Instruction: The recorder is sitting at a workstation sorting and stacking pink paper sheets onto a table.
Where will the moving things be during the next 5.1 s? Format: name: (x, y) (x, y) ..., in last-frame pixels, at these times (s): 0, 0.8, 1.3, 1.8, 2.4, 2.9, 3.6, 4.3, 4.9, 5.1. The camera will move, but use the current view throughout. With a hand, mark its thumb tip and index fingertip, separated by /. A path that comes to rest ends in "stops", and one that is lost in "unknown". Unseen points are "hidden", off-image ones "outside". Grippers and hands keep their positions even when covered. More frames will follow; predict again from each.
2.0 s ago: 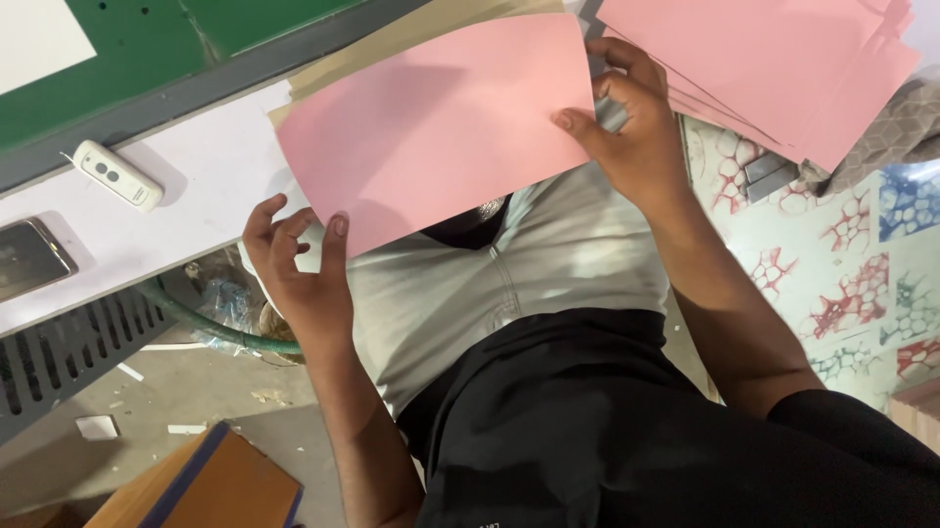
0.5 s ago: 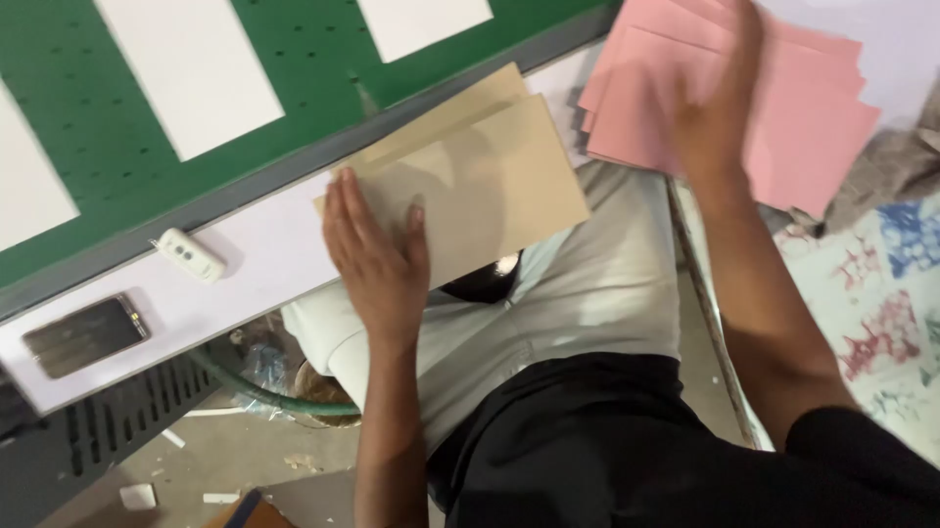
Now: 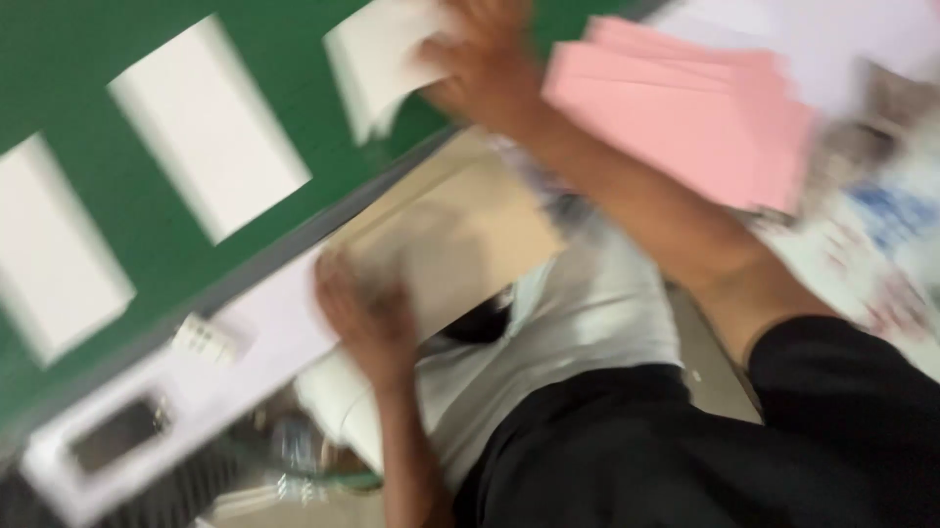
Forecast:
pink paper sheet: (385, 66) (457, 226) (426, 243) (435, 240) (440, 229) (439, 229) (405, 239) (652, 126) stops
pink paper sheet: (210, 129) (210, 129) (210, 129) (210, 129) (210, 129) (210, 129) (210, 129) (210, 129) (442, 189) (486, 184)
left hand: (397, 278)/(342, 255) (369, 311)/(356, 310) (362, 326)/(352, 326) (363, 319)/(353, 316) (365, 318)/(351, 314) (368, 320)/(337, 313) (392, 273)/(311, 252) (420, 252)/(373, 228) (371, 242)/(342, 220) (351, 264)/(347, 260)
right hand: (434, 86)/(423, 66) (549, 189)/(553, 186) (508, 200)/(518, 191) (516, 210)/(523, 180) (533, 211)/(543, 150) (529, 208)/(544, 155) (468, 212)/(512, 137) (586, 82)/(624, 20) (534, 185)/(555, 188) (580, 164)/(584, 168)

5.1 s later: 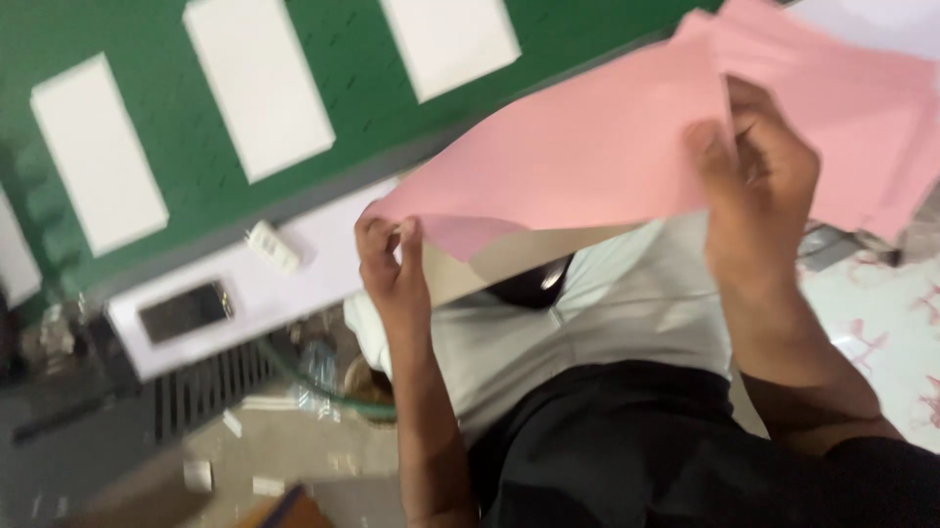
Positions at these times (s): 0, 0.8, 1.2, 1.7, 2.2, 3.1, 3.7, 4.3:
pink paper sheet: (566, 154) (501, 192) (473, 207) (472, 209) (474, 215) (552, 190) (737, 133) (737, 133)
pink paper sheet: (260, 85) (260, 85) (260, 85) (260, 85) (260, 85) (260, 85) (260, 85) (558, 163)
left hand: (411, 219)/(407, 215) (389, 237)/(371, 233) (379, 242)/(370, 239) (380, 242)/(355, 234) (383, 246)/(307, 229) (426, 236)/(328, 215) (475, 227)/(428, 190) (437, 212)/(402, 188)
right hand: (676, 141)/(676, 147) (587, 159)/(591, 152) (570, 167)/(581, 170) (560, 177)/(588, 154) (515, 183)/(548, 117) (656, 150)/(747, 85) (593, 95)/(649, 13) (630, 160)/(650, 158)

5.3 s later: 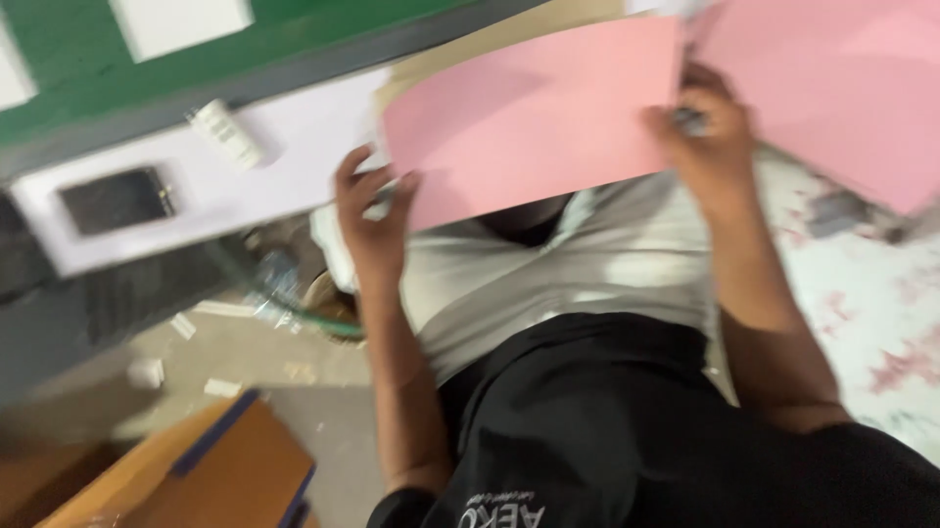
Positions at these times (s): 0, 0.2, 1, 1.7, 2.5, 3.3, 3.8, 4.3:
pink paper sheet: (532, 120) (521, 124) (534, 124) (570, 102) (877, 84) stops
pink paper sheet: outside outside outside outside outside (582, 91) (559, 114) (532, 118)
left hand: (420, 180)/(394, 170) (418, 185)/(401, 175) (383, 180)/(316, 147) (491, 123)/(411, 73) (477, 137)/(429, 89) (426, 160)/(426, 159) (425, 178)/(417, 171) (417, 179)/(404, 173)
right hand: (645, 116)/(653, 112) (636, 119)/(649, 120) (614, 128)/(688, 50) (645, 106)/(767, 36) outside (700, 66)/(707, 55) (649, 96)/(664, 85) (642, 101)/(656, 89)

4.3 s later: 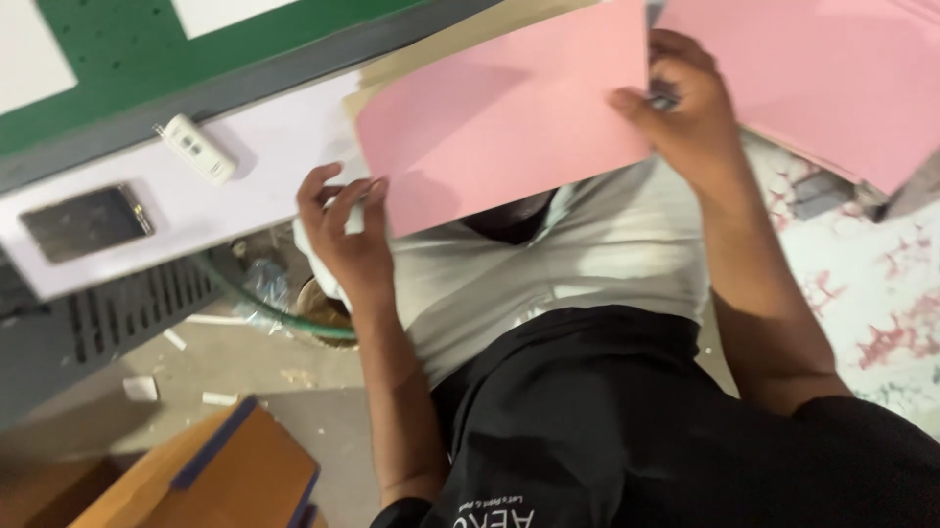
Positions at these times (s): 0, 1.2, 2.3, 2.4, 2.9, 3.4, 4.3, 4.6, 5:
pink paper sheet: (502, 117) (494, 149) (700, 60) (809, 55) (828, 41) stops
pink paper sheet: (235, 12) (235, 12) (235, 12) (235, 12) (235, 12) outside (490, 90) (496, 94) (496, 103)
left hand: (389, 186)/(374, 181) (385, 161)/(311, 107) (450, 155)/(380, 97) (453, 155)/(390, 93) (462, 163)/(413, 112) (464, 177)/(438, 130) (378, 159)/(368, 157) (388, 163)/(382, 162) (386, 174)/(378, 160)
right hand: (612, 95)/(626, 81) (472, 139)/(514, 52) (844, 112)/outside (926, 108)/outside outside outside (611, 90)/(628, 97) (620, 73)/(636, 86) (613, 83)/(631, 88)

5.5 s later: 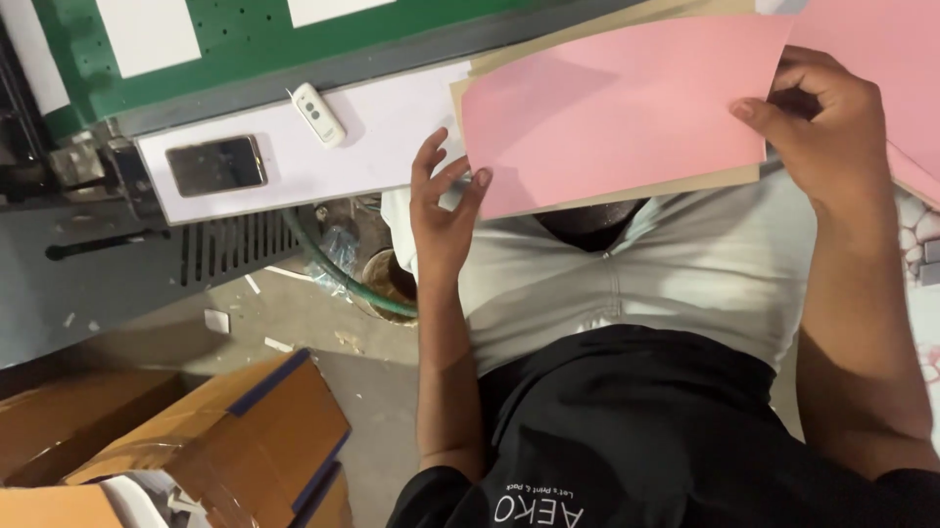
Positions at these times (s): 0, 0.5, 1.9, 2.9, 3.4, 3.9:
pink paper sheet: (617, 114) (611, 118) (604, 128) outside stops
pink paper sheet: outside outside outside outside (690, 40) (616, 134)
left hand: (489, 178)/(481, 157) (486, 180)/(480, 157) (485, 199)/(456, 131) (563, 175)/(550, 123) (548, 169)/(524, 120) (472, 200)/(459, 197)
right hand: (736, 109)/(751, 100) (730, 105)/(749, 85) (651, 127)/(783, 47) outside (837, 99)/(850, 109) (743, 90)/(767, 101)

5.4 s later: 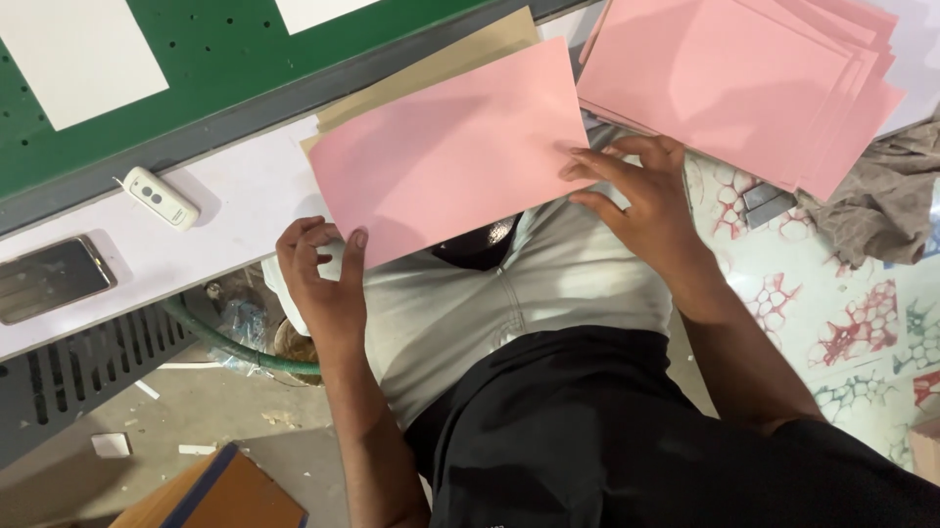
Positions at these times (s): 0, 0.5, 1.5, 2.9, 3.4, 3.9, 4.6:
pink paper sheet: (448, 151) (459, 146) (466, 159) (536, 115) (783, 97) stops
pink paper sheet: (331, 12) (331, 12) (331, 12) (331, 12) (331, 12) outside (479, 109)
left hand: (364, 234)/(337, 227) (366, 228)/(320, 198) (413, 252)/(363, 222) (434, 158)/(343, 123) (447, 180)/(398, 130) (446, 193)/(400, 144) (368, 199)/(361, 203)
right hand: (572, 197)/(575, 150) (585, 189)/(593, 145) (413, 173)/(423, 94) (643, 103)/(725, 35) (753, 46)/outside outside (608, 107)/(622, 100)

